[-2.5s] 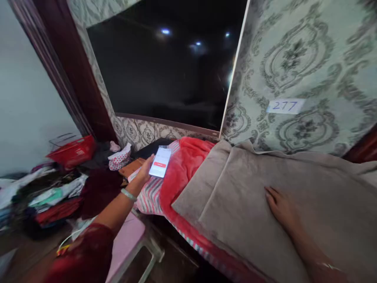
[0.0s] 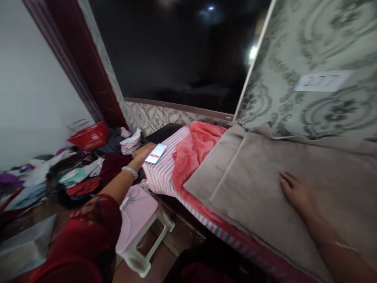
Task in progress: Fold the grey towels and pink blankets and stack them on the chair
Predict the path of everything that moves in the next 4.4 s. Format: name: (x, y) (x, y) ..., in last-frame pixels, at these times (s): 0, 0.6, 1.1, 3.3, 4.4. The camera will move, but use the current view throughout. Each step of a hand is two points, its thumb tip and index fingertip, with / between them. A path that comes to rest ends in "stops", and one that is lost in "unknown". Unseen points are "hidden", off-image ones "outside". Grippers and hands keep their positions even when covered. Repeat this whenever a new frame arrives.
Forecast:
left hand: (152, 143)/(154, 144) (185, 156)/(182, 150) (190, 150)/(188, 149) unknown
right hand: (280, 178)/(278, 174) (327, 235)/(315, 217) (334, 240)/(325, 221) (336, 240)/(325, 220) outside

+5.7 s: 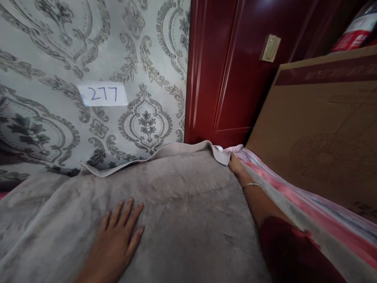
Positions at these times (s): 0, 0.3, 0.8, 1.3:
grey towel: (168, 220) (176, 224) (164, 259) outside
left hand: (140, 228)/(141, 207) (142, 227)/(141, 205) (142, 223)/(142, 202) outside
right hand: (223, 157)/(225, 150) (221, 165)/(220, 160) (284, 206)/(283, 197) (365, 260)/(364, 260)

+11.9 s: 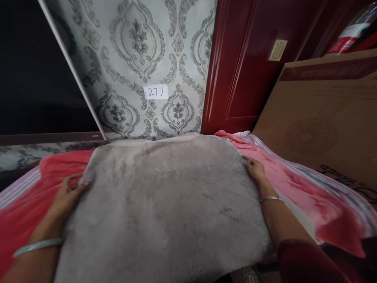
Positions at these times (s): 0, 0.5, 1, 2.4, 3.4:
right hand: (245, 163)/(242, 158) (255, 161)/(255, 157) unknown

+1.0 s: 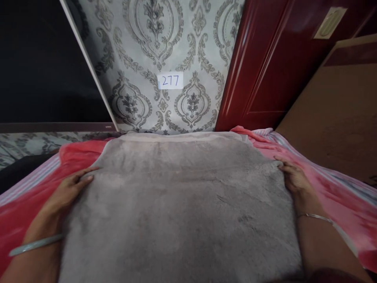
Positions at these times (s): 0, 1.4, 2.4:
left hand: (98, 177)/(98, 171) (97, 177)/(96, 177) (119, 175)/(121, 176)

